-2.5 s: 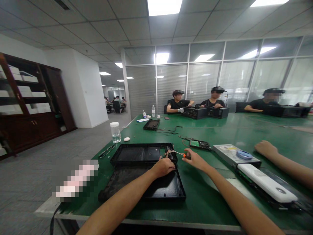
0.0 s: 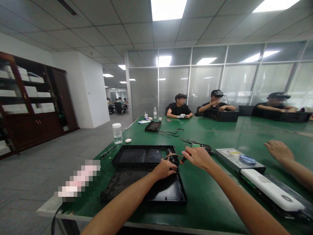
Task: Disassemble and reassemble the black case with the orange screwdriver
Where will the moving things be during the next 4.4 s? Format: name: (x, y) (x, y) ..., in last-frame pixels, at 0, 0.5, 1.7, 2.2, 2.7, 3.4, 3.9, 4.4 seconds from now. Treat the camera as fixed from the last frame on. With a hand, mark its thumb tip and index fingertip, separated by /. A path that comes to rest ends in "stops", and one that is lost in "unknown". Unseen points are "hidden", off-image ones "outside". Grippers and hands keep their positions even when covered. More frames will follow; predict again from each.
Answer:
orange screwdriver: (182, 161) (177, 161) hidden (183, 210) (178, 193) (196, 161) (183, 164) (188, 160)
black case half with ribbon cables: (144, 155) (144, 155) (144, 155) (145, 155) (144, 150) (144, 183) (141, 181) (141, 181)
black case half with gold connector: (145, 185) (145, 185) (145, 185) (143, 184) (148, 176) (150, 154) stops
left hand: (176, 173)/(177, 171) (175, 173)/(176, 172) (178, 179)/(178, 178) (155, 162)/(154, 157) (149, 161)/(149, 157) (142, 207)/(139, 202) (153, 165)/(151, 158) (152, 167)/(155, 161)
right hand: (184, 154)/(187, 155) (176, 153)/(179, 152) unknown

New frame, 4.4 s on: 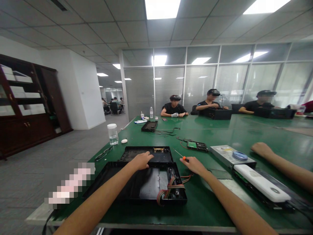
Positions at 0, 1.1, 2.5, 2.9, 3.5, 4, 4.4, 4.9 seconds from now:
orange screwdriver: (184, 159) (182, 158) (178, 160) (170, 158) (171, 157) (184, 143) (183, 153) (190, 215)
black case half with ribbon cables: (138, 182) (138, 182) (138, 182) (138, 182) (138, 182) (138, 182) (138, 182) (144, 187)
left hand: (149, 167)/(152, 161) (168, 166)/(170, 167) (166, 168)/(169, 168) (165, 168)/(168, 169) (165, 167)/(167, 169) (162, 164)/(163, 165) (154, 166)/(149, 167) (149, 165)/(151, 164)
right hand: (181, 160)/(184, 165) (179, 159)/(181, 165) (181, 155)/(182, 157) (166, 150)/(172, 150) (172, 148)/(177, 152) (186, 149)/(185, 150) (179, 157)/(181, 165) (197, 215)/(190, 210)

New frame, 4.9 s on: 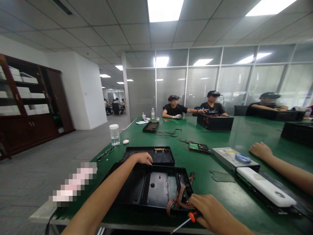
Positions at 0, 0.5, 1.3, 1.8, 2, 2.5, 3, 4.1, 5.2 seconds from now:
orange screwdriver: (191, 217) (178, 183) (187, 158) (174, 166) (175, 165) (176, 162) (178, 161) (182, 153) (182, 163)
black case half with ribbon cables: (146, 187) (143, 171) (139, 158) stops
black case half with gold connector: (148, 156) (145, 148) (141, 186) stops
left hand: (151, 166)/(152, 165) (148, 159)/(151, 157) (147, 205)/(147, 197) (151, 166)/(148, 166) (152, 167)/(149, 166) (167, 173)/(169, 167) (171, 174)/(171, 175) (171, 172)/(169, 173) (171, 173)/(173, 172)
right hand: (198, 216)/(192, 211) (182, 185)/(179, 180) (186, 161)/(185, 160) (173, 170)/(177, 176) (174, 168)/(176, 171) (175, 165)/(175, 166) (178, 163)/(177, 164) (186, 159)/(185, 156) (187, 155)/(188, 158)

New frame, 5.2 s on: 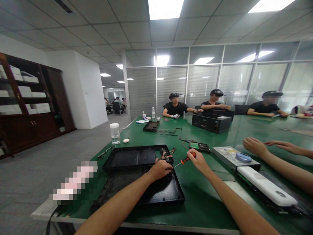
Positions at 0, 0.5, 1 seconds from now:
orange screwdriver: (183, 162) (183, 163) (174, 161)
right hand: (188, 154)/(189, 157) (186, 157)/(187, 158) (173, 154)/(176, 156)

